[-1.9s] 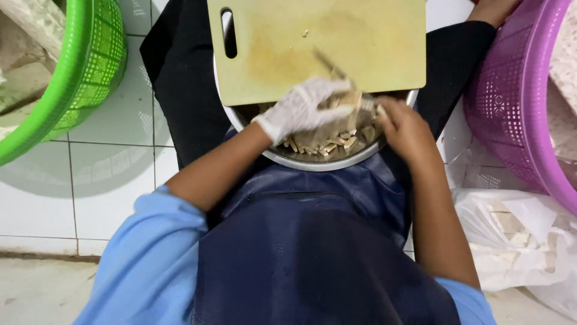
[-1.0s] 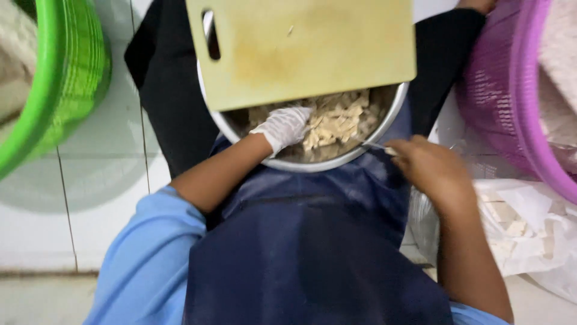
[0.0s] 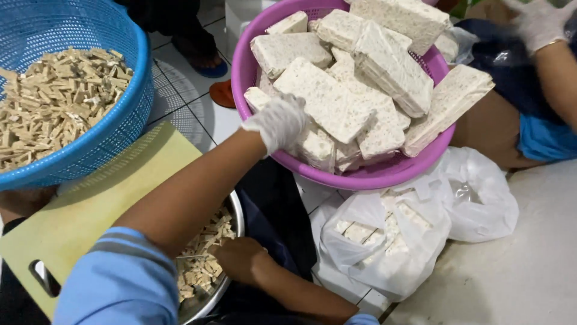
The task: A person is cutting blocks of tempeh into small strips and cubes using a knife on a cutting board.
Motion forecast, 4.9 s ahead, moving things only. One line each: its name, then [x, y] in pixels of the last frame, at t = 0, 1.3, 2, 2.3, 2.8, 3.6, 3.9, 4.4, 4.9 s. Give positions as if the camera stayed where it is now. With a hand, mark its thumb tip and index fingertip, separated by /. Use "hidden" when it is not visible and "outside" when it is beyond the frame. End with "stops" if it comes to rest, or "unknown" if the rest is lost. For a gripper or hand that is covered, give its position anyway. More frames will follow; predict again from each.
kitchen knife with cream handle: [198, 256] [196, 209] [180, 231] [157, 228] [163, 216] [157, 219] [156, 226] [151, 221] [149, 222]
white tempeh block: [323, 99] [79, 267] [102, 273] [101, 268] [99, 265] [99, 269] stops
left hand: [299, 143]/[304, 124] [148, 267]/[111, 208] [168, 266]/[126, 217] [165, 259]/[136, 221] [161, 259]/[137, 223] [162, 258]/[137, 229] [162, 258]/[137, 231] stops
right hand: [226, 259]/[217, 258] [219, 234]/[218, 218] [203, 257]/[199, 236] [188, 258]/[183, 233] [186, 247]/[188, 231] [182, 247]/[184, 230] [185, 257]/[187, 238] [177, 252]/[178, 235] [176, 250]/[179, 235]

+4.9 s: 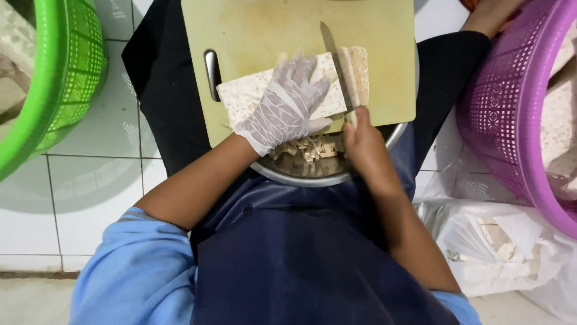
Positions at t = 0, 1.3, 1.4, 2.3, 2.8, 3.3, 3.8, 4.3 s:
kitchen knife with cream handle: [341, 79] [328, 82] [331, 78] [421, 107] [407, 105] [380, 102] [390, 99] [378, 95]
white tempeh block: [281, 91] [277, 94] [280, 90] [252, 54] stops
stack of tempeh slices: [358, 76] [358, 76] [358, 76] [341, 81] [348, 88] [342, 86] [340, 93] [342, 93]
left hand: [330, 125]/[325, 79] [326, 125]/[314, 76] [320, 127]/[314, 71] [302, 50]/[308, 15] [352, 119]/[369, 69] [353, 108]/[347, 81] [358, 112]/[339, 86] [338, 107]/[346, 74]
right hand: [346, 128]/[352, 114] [336, 133]/[341, 118] [336, 130]/[343, 115] [407, 146]/[412, 130] [398, 147]/[404, 131] [377, 147]/[385, 130] [386, 148]/[394, 132] [380, 147]/[388, 131]

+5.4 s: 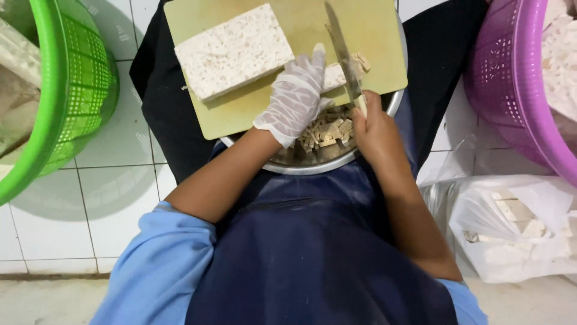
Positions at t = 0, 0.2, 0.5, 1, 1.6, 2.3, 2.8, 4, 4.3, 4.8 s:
kitchen knife with cream handle: [348, 67] [338, 60] [336, 56] [332, 58] [329, 58] [329, 60] [320, 64] [323, 99] [323, 102] [309, 101]
left hand: [333, 97]/[319, 43] [329, 93]/[307, 62] [326, 92]/[309, 59] [326, 95]/[296, 68] [306, 77]/[303, 64] [303, 80]/[302, 70] [305, 77]/[301, 72] [301, 76]/[297, 75] stops
right hand: [356, 111]/[362, 93] [351, 111]/[358, 94] [345, 109]/[351, 94] [340, 111]/[345, 96] [336, 111]/[342, 95] [339, 109]/[344, 92] [331, 110]/[336, 94] [330, 134]/[333, 117] [333, 149]/[339, 128] [319, 143]/[325, 128]

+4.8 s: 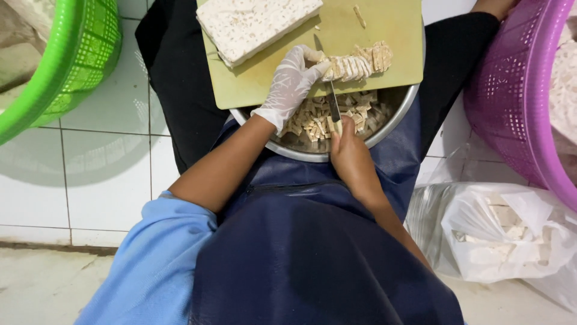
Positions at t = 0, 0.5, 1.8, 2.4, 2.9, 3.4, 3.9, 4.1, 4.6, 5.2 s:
kitchen knife with cream handle: [330, 90] [385, 124] [373, 77] [332, 48] [319, 37] [324, 45] [323, 34] [314, 43] [310, 34] [309, 39]
white tempeh block: [259, 18] [259, 18] [259, 6] [273, 48] [270, 46] [273, 57] [272, 58] stops
stack of tempeh slices: [350, 65] [351, 66] [314, 127] stops
left hand: [327, 62]/[322, 61] [334, 64]/[326, 41] [294, 34]/outside [308, 80]/[301, 18] [306, 78]/[299, 18] [307, 85]/[298, 30] [306, 82]/[296, 29] [306, 81]/[295, 30] [305, 77]/[293, 32] [302, 80]/[291, 32]
right hand: [334, 133]/[340, 119] [402, 165]/[406, 145] [387, 124]/[391, 105] [351, 103]/[352, 80] [332, 85]/[336, 70] [337, 94]/[344, 80] [335, 87]/[339, 71] [330, 93]/[336, 79] [321, 84]/[325, 73] [323, 90]/[329, 74]

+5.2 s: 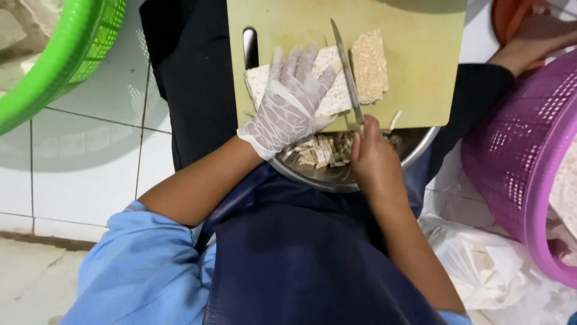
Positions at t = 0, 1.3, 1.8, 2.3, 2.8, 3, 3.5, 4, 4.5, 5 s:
kitchen knife with cream handle: [350, 79] [344, 84] [345, 85] [339, 75] [434, 107] [431, 123] [442, 128] [433, 123] [436, 107] [425, 98]
white tempeh block: [298, 85] [298, 87] [296, 86] [297, 86] [288, 48] stops
stack of tempeh slices: [369, 66] [369, 66] [369, 66] [369, 66] [368, 86] [361, 83] [366, 75] [384, 83] [391, 62] [380, 57]
left hand: [332, 118]/[332, 68] [329, 120]/[326, 68] [327, 122]/[323, 69] [320, 123]/[321, 70] [396, 85]/[411, 53] [391, 81]/[375, 59] [353, 99]/[397, 59] [388, 112]/[400, 90] [387, 97]/[394, 55] [381, 97]/[384, 45]
right hand: [354, 136]/[361, 119] [349, 140]/[357, 124] [353, 141]/[361, 124] [344, 130]/[347, 112] [412, 148]/[418, 133] [415, 158]/[419, 143] [423, 163]/[430, 147] [418, 163]/[427, 143] [415, 149]/[421, 129] [409, 143]/[417, 121]

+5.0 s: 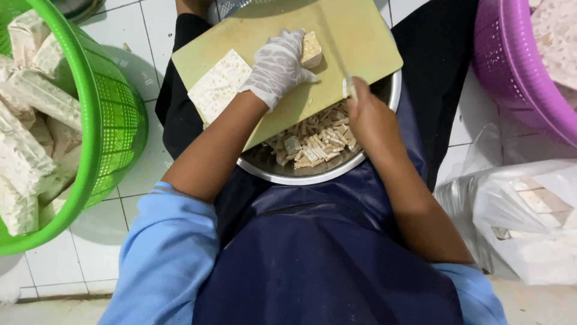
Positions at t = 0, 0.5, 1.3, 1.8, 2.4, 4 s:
kitchen knife with cream handle: [338, 61] [347, 77] [332, 67] [318, 58] [313, 68] [302, 75]
stack of tempeh slices: [305, 51] [311, 64] [314, 71] [316, 67] [321, 70] [317, 73]
left hand: [317, 81]/[298, 41] [319, 97]/[313, 51] [313, 95]/[293, 66] [318, 93]/[297, 71] [319, 93]/[293, 74] [304, 98]/[279, 64]
right hand: [347, 105]/[349, 83] [354, 118]/[359, 95] [350, 113]/[354, 92] [337, 108]/[340, 91] [332, 108]/[336, 91] [317, 111]/[320, 97]

